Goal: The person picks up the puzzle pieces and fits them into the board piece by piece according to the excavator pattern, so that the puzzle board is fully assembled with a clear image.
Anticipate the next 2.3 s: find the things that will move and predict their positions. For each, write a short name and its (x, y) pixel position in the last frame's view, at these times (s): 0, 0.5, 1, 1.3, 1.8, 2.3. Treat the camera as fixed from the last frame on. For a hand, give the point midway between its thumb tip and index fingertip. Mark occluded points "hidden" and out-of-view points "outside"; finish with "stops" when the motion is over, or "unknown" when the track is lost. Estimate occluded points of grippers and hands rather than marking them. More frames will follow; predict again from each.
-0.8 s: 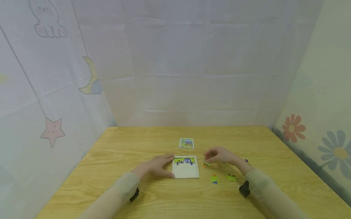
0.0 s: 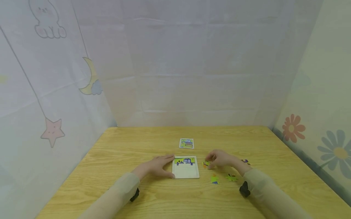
green and orange puzzle piece: (207, 164) (207, 164) (207, 162) (206, 162) (200, 158) (194, 159)
right hand: (202, 164) (204, 165) (204, 161) (203, 160) (198, 157) (191, 156)

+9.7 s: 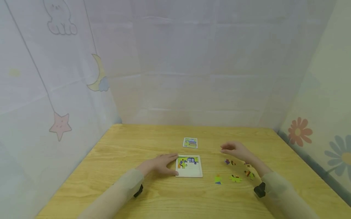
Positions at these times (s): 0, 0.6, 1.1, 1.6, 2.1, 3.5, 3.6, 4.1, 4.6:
purple, green and red puzzle piece: (230, 162) (230, 162) (229, 162) (229, 162) (228, 162) (218, 156) (216, 155) (207, 154) (199, 155)
right hand: (217, 149) (223, 154) (225, 160) (226, 164) (227, 162) (217, 154) (215, 154) (206, 152) (198, 154)

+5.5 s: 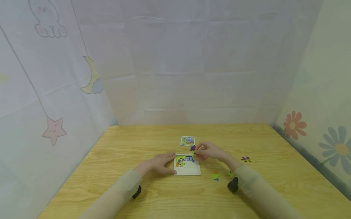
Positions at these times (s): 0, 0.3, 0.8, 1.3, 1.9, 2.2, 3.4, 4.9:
purple, green and red puzzle piece: (194, 150) (191, 153) (189, 156) (188, 160) (188, 163) stops
right hand: (191, 152) (187, 152) (185, 154) (184, 157) (184, 160) (184, 161) (182, 162) (185, 158)

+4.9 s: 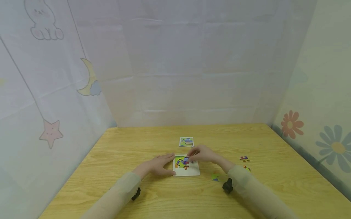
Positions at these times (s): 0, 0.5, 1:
right hand: (184, 158) (192, 152) (205, 148)

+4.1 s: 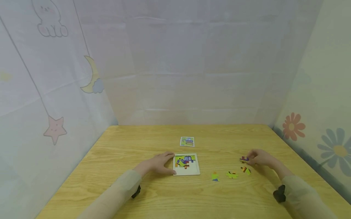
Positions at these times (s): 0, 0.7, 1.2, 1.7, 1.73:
purple and red striped puzzle piece: (245, 159) (240, 156) (232, 151) (219, 150) (219, 150)
right hand: (243, 161) (237, 153) (228, 151) (219, 149) unknown

